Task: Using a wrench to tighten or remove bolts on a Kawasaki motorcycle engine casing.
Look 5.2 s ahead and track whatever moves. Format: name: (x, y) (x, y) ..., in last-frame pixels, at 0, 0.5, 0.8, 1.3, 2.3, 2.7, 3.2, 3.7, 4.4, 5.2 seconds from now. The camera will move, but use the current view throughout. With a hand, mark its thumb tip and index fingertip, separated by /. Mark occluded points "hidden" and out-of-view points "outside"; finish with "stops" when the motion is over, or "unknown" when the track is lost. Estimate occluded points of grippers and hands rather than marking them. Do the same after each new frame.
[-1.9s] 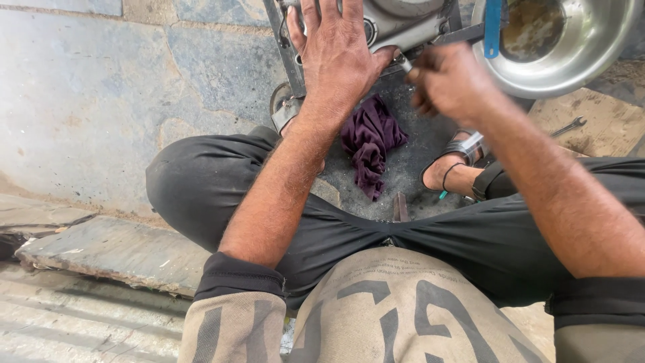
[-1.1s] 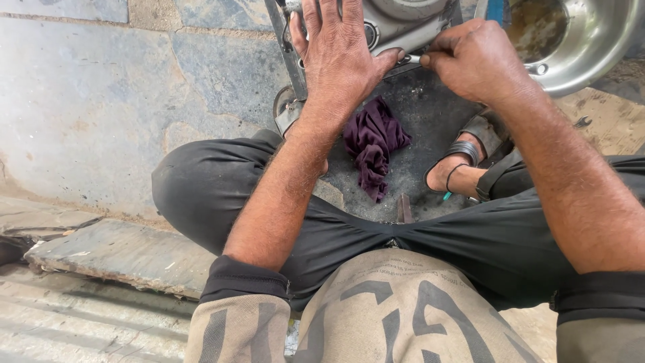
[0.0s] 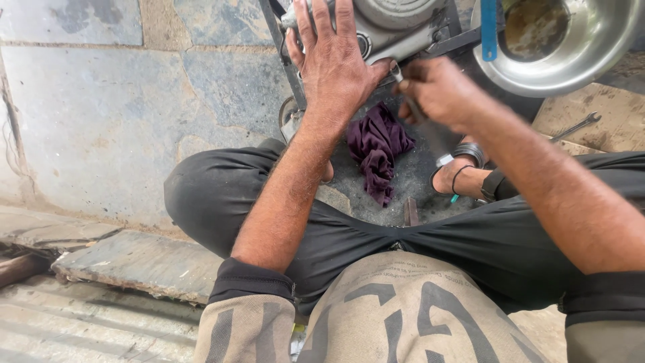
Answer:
silver double-ended ring wrench: (419, 114) (442, 110) (423, 109) (463, 73) (417, 115) (463, 71) (441, 106) (461, 80) (453, 95) (448, 105)
right hand: (403, 83)/(397, 87) (427, 107)/(423, 110) (419, 113)/(409, 117) (440, 70)/(443, 70) (410, 102)/(400, 103) (433, 69)/(439, 60) (418, 92)/(407, 92) (428, 74)/(424, 68) (420, 85)/(411, 86) (419, 93)/(407, 97)

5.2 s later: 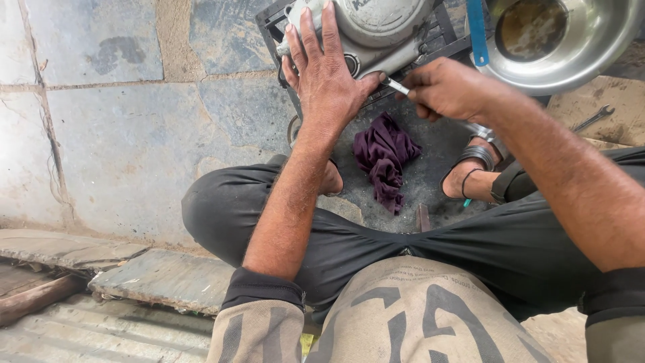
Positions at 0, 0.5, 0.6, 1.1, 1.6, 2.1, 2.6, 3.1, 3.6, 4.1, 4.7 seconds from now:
silver double-ended ring wrench: (438, 107) (390, 130) (391, 128) (449, 83) (455, 55) (397, 122) (454, 69) (445, 77) (434, 108) (454, 50) (392, 129)
left hand: (383, 76)/(328, 5) (380, 75)/(325, 5) (379, 68)/(326, 7) (380, 73)/(327, 7) (382, 75)/(325, 7) (376, 59)/(326, 8) (380, 72)/(325, 4) stops
right hand: (408, 98)/(399, 103) (386, 115)/(383, 120) (389, 114)/(385, 118) (418, 83)/(415, 77) (419, 68)/(426, 62) (390, 108)/(386, 108) (416, 70)/(417, 65) (405, 77)/(406, 71) (405, 95)/(399, 88) (413, 64)/(410, 60) (385, 104)/(381, 103)

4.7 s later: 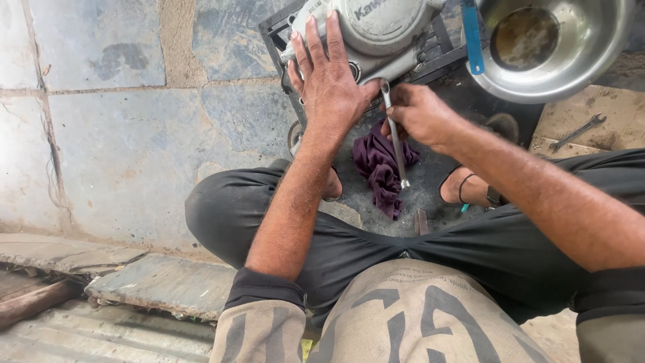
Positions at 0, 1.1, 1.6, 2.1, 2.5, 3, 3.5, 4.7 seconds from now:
silver double-ended ring wrench: (394, 135) (446, 82) (380, 141) (435, 104) (439, 90) (448, 80) (449, 79) (436, 85)
left hand: (381, 82)/(331, 15) (378, 92)/(329, 21) (382, 90)/(329, 21) (386, 84)/(331, 27) (387, 95)/(333, 28) (386, 97)/(335, 27) (386, 96)/(334, 29) (379, 95)/(333, 27)
right hand: (387, 110)/(383, 110) (410, 88)/(404, 83) (380, 113)/(376, 111) (393, 106)/(388, 97) (403, 97)/(401, 90) stops

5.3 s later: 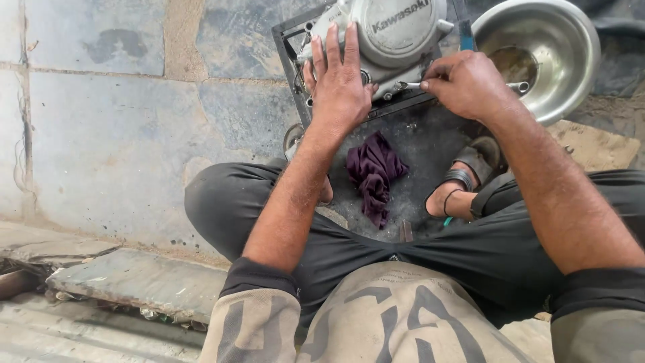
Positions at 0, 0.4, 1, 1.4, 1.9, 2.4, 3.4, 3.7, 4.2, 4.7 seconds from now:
silver double-ended ring wrench: (462, 87) (449, 84) (381, 140) (446, 101) (406, 138) (442, 108) (448, 105) (447, 87) (409, 141) (458, 93)
left hand: (376, 87)/(352, 25) (385, 92)/(351, 21) (388, 93)/(347, 18) (390, 103)/(352, 28) (388, 98)/(348, 25) (388, 99)/(350, 27) (392, 98)/(350, 26) (391, 98)/(350, 26) (389, 94)/(348, 25) (380, 85)/(352, 20)
right hand: (422, 86)/(426, 78) (409, 89)/(413, 83) (385, 111)/(377, 109) (406, 98)/(402, 92) (392, 112)/(387, 114) (399, 105)/(396, 103) (403, 101)/(400, 98) (399, 97)/(401, 93) (392, 111)/(384, 111) (410, 87)/(413, 77)

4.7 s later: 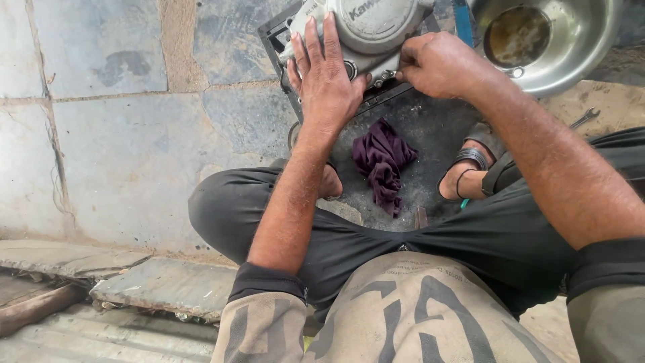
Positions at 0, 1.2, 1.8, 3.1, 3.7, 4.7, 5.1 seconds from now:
silver double-ended ring wrench: (453, 74) (447, 80) (405, 124) (440, 65) (420, 111) (441, 79) (438, 83)
right hand: (401, 74)/(403, 63) (397, 81)/(398, 77) (381, 96)/(383, 101) (389, 80)/(391, 74) (384, 91)/(387, 94) (395, 86)/(397, 81) (391, 83)/(393, 79)

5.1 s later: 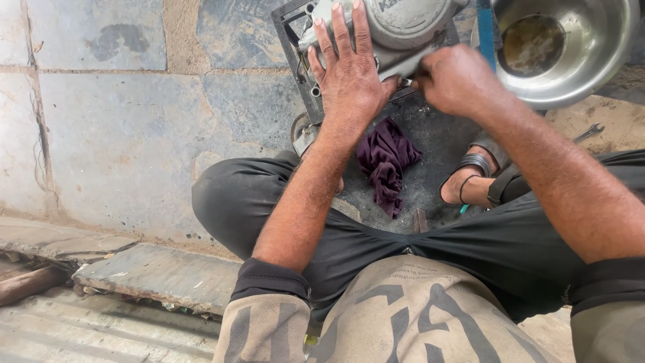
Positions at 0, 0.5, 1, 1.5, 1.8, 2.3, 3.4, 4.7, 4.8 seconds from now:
silver double-ended ring wrench: (465, 88) (455, 101) (472, 62) (403, 133) (475, 77) (475, 53) (471, 83) (471, 81) (471, 77)
left hand: (399, 79)/(358, 7) (393, 61)/(357, 8) (397, 76)/(358, 7) (400, 71)/(360, 6) (398, 62)/(361, 6) (399, 77)/(361, 6) (401, 71)/(361, 7) (400, 74)/(363, 8) (400, 78)/(363, 8)
right hand: (416, 84)/(417, 80) (417, 92)/(415, 87) (416, 77)/(430, 75) (397, 105)/(393, 107) (426, 70)/(428, 68) (418, 77)/(424, 69) (420, 83)/(423, 79) (425, 83)/(428, 82) (424, 84)/(429, 83)

